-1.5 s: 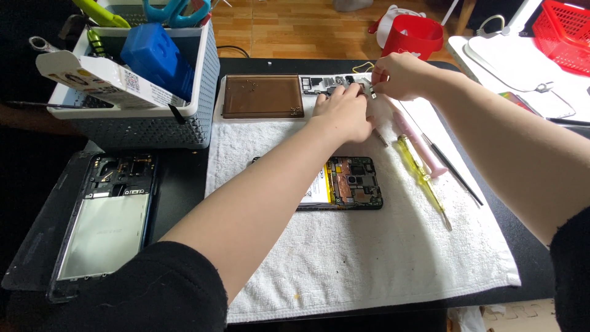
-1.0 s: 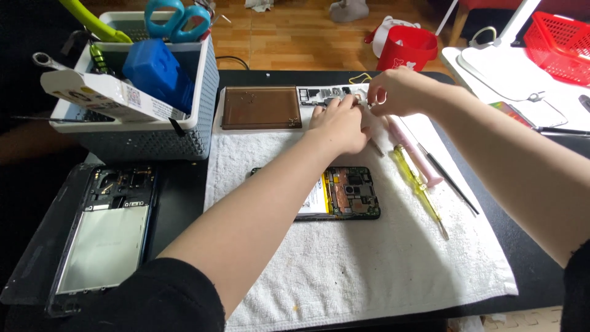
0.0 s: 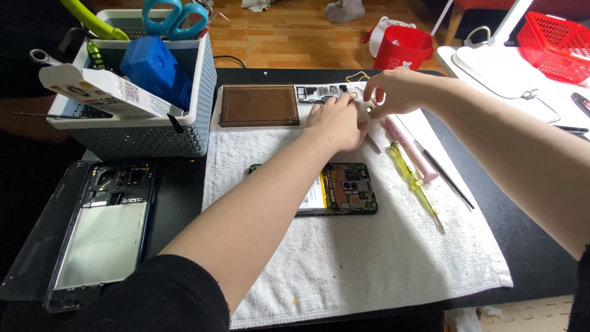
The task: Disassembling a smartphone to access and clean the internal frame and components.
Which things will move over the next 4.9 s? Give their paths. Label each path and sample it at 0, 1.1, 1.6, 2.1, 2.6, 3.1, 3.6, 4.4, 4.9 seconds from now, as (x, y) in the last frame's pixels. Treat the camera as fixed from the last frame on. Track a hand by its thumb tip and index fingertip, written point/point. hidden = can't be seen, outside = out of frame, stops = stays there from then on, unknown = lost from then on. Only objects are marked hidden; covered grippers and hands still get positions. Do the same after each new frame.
left hand: (365, 125)/(357, 111) (363, 125)/(360, 109) (368, 117)/(367, 113) (367, 113)/(367, 110) (360, 120)/(358, 106) stops
right hand: (370, 116)/(369, 102) (373, 107)/(373, 103) (383, 122)/(375, 115) (378, 127)/(367, 111) (376, 120)/(366, 105) (372, 120)/(362, 101) (387, 117)/(374, 103) (379, 122)/(363, 104) (381, 124)/(361, 104)

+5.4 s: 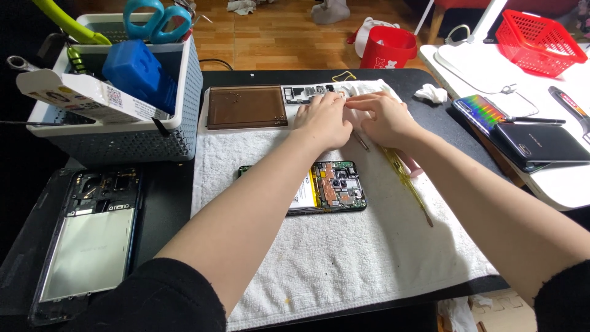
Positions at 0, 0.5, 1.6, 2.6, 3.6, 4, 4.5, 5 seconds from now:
right hand: (371, 121)/(345, 104) (356, 102)/(355, 93) stops

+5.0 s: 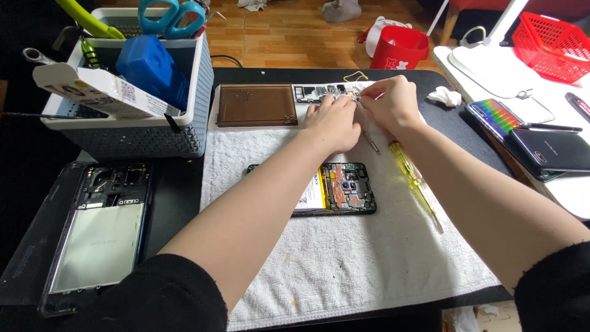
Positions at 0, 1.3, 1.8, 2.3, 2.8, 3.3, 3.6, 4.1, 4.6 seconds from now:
left hand: (356, 124)/(354, 113) (359, 120)/(356, 108) (360, 120)/(356, 111) (358, 120)/(356, 110) (358, 123)/(355, 109) (359, 120)/(357, 102) (356, 117)/(359, 98) (308, 150)/(319, 136) (300, 168)/(304, 161)
right hand: (364, 99)/(362, 92) (362, 98)/(364, 91) (362, 99)/(363, 91) (366, 99)/(364, 91) (365, 98)/(364, 91) (364, 98)/(364, 92) (371, 89)/(369, 88) (351, 132)/(340, 126) (364, 158)/(348, 150)

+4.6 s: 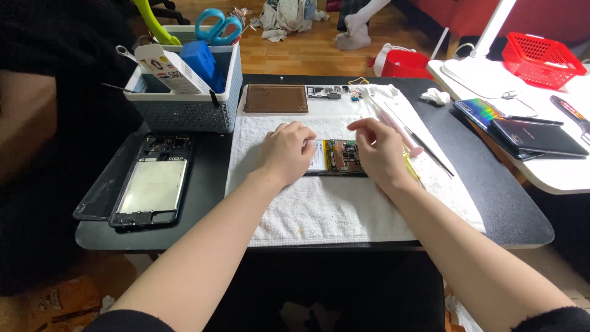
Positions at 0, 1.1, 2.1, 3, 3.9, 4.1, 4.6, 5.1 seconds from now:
left hand: (310, 142)/(314, 139) (305, 140)/(312, 145) (310, 143)/(315, 152) (308, 145)/(312, 155) stops
right hand: (362, 134)/(349, 129) (351, 145)/(351, 137) (352, 151)/(352, 144) (351, 164)/(352, 165) (354, 161)/(356, 162) (356, 163)/(357, 164) (353, 161)/(358, 163) (358, 164)/(361, 166)

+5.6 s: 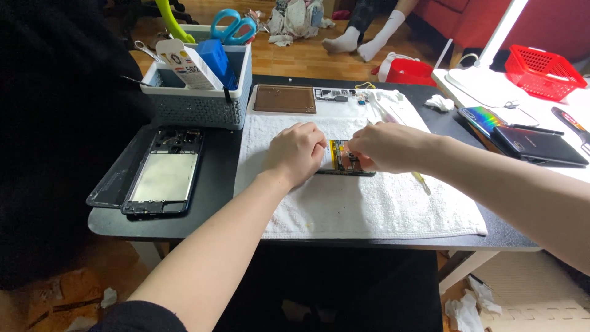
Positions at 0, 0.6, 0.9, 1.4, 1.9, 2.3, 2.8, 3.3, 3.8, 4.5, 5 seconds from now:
black dual camera module: (352, 156) (340, 137) (342, 134) (363, 116) (365, 100) (359, 99) (359, 87) (357, 90) (362, 88) stops
left hand: (316, 145)/(319, 154) (332, 146)/(333, 136) (339, 140)/(337, 135) (356, 120)/(361, 120) (355, 105)/(359, 102) (350, 102)/(353, 99) (353, 85)/(357, 78) (352, 93)/(354, 82) (356, 93)/(357, 82) (353, 92)/(353, 80) (357, 92)/(354, 86)
right hand: (361, 162)/(367, 165) (347, 140)/(348, 140) (347, 138)/(348, 138) (368, 119)/(366, 113) (371, 106)/(367, 103) (368, 99)/(362, 97) (367, 92)/(365, 87) (362, 96)/(359, 81) (363, 93)/(361, 84) (362, 98)/(361, 98) (361, 100)/(364, 96)

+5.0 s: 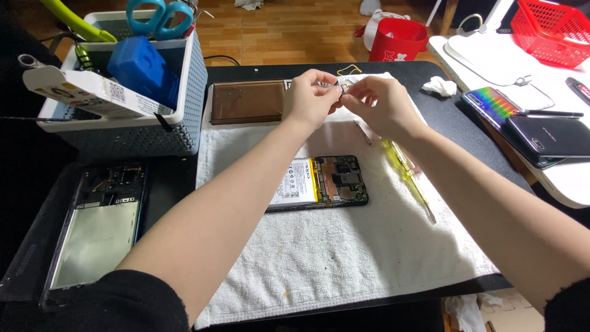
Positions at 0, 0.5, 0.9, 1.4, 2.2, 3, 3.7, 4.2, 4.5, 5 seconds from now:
black dual camera module: (344, 90) (345, 99) (339, 105) (337, 106) (336, 102) (334, 95) stops
left hand: (337, 91)/(334, 81) (320, 89)/(326, 88) (317, 115)/(322, 116) (321, 116)/(324, 118) (327, 114)/(323, 103) (328, 118)/(322, 108) (327, 119)/(326, 104) (321, 118)/(323, 101) (285, 144)/(291, 128) (283, 163)/(283, 159)
right hand: (343, 102)/(347, 94) (344, 109)/(348, 94) (337, 111)/(345, 96) (342, 118)/(340, 112) (341, 112)/(341, 112) (342, 101)/(345, 109) (347, 100)/(347, 105) (350, 102)/(344, 97) (345, 131)/(334, 123) (313, 169)/(306, 167)

